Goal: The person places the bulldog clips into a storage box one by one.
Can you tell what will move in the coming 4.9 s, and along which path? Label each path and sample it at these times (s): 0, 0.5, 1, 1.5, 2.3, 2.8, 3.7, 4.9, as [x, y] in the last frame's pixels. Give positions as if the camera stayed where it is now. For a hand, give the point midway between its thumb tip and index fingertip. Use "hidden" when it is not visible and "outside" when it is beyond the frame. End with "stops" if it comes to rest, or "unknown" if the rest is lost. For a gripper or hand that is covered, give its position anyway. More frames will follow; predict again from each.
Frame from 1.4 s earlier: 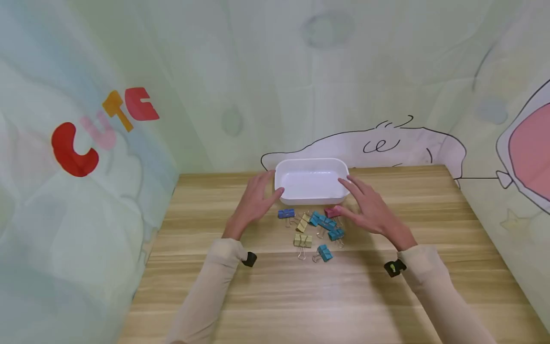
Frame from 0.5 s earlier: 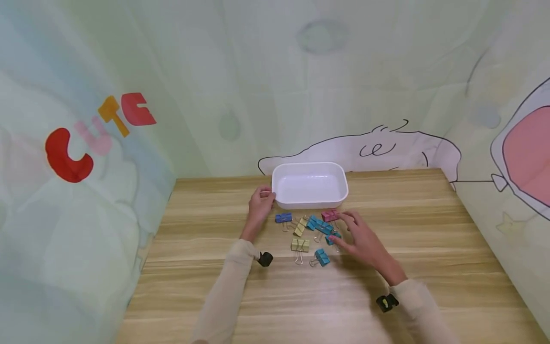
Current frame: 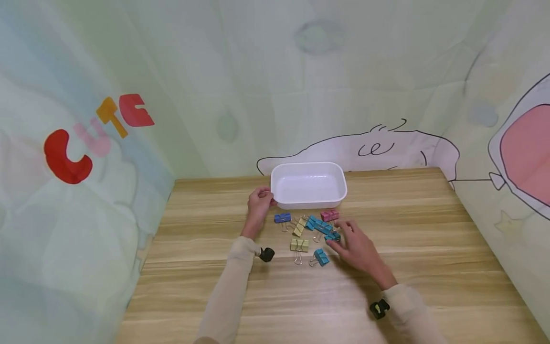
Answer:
small teal bulldog clip: [332, 238] [332, 237] [334, 236] [347, 230] [335, 187] [318, 175] [305, 197] [305, 197]
right hand: [319, 232] [318, 237] [321, 237] [334, 229] [322, 188] [304, 176] [305, 173] [315, 207]

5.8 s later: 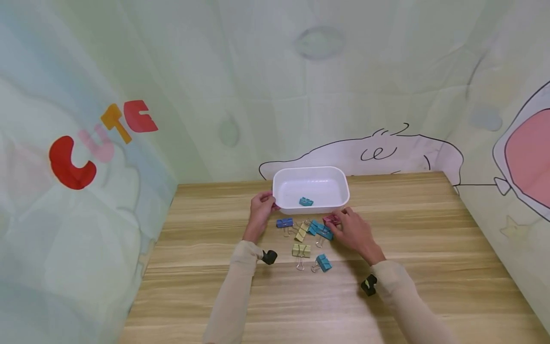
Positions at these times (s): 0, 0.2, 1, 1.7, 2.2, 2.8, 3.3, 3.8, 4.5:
pink bulldog clip: [331, 221] [330, 220] [333, 220] [349, 219] [363, 203] [349, 182] [329, 174] [329, 174] [316, 190]
right hand: [317, 219] [316, 220] [319, 219] [336, 218] [349, 202] [335, 182] [316, 175] stops

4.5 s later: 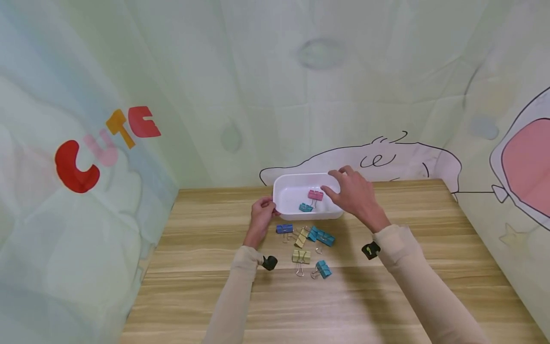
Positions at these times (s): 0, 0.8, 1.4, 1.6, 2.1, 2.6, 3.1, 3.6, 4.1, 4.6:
teal bulldog clip: [327, 238] [327, 238] [327, 238] [326, 238] [327, 239] [328, 239] [336, 235] [347, 220] [345, 198] [336, 183]
right hand: [316, 181] [312, 211] [308, 235] [311, 237] [316, 239] [319, 240] [327, 236] [337, 221] [335, 201] [327, 184]

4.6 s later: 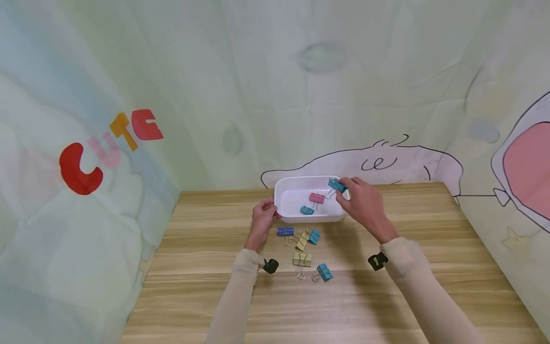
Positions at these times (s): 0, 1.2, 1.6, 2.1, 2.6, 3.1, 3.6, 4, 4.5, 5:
teal bulldog clip: [337, 185] [333, 200] stops
teal bulldog clip: [325, 272] [325, 272] [325, 272] [325, 272] [325, 272] [324, 272] [324, 275] [324, 275] [327, 270] [331, 247]
right hand: [328, 187] [322, 189] [319, 200] [316, 220] [311, 248] [309, 265] [309, 273] [310, 272] [314, 267] [318, 246]

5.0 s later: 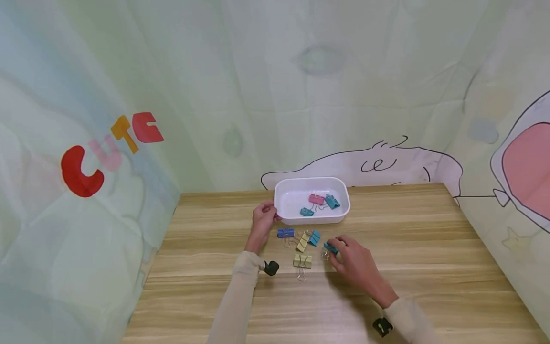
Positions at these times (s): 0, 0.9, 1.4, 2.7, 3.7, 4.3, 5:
teal bulldog clip: [331, 248] [330, 195] [328, 188] [325, 211] stops
right hand: [318, 247] [317, 195] [315, 189] [310, 196] [301, 229] [301, 237] [304, 238]

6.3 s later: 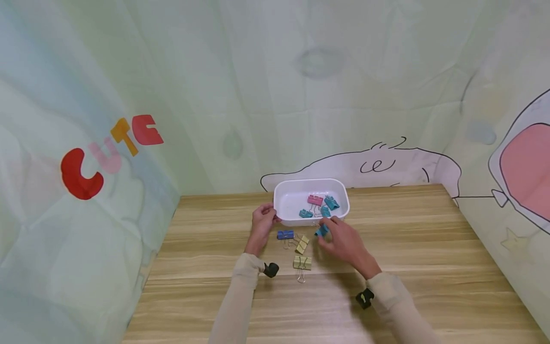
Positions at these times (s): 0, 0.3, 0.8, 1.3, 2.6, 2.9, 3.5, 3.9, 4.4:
teal bulldog clip: [322, 230] [319, 226] [307, 205] [299, 191] [288, 200] stops
right hand: [309, 231] [305, 227] [295, 205] [286, 191] [287, 197] [291, 208] [299, 241] [297, 259] [294, 265]

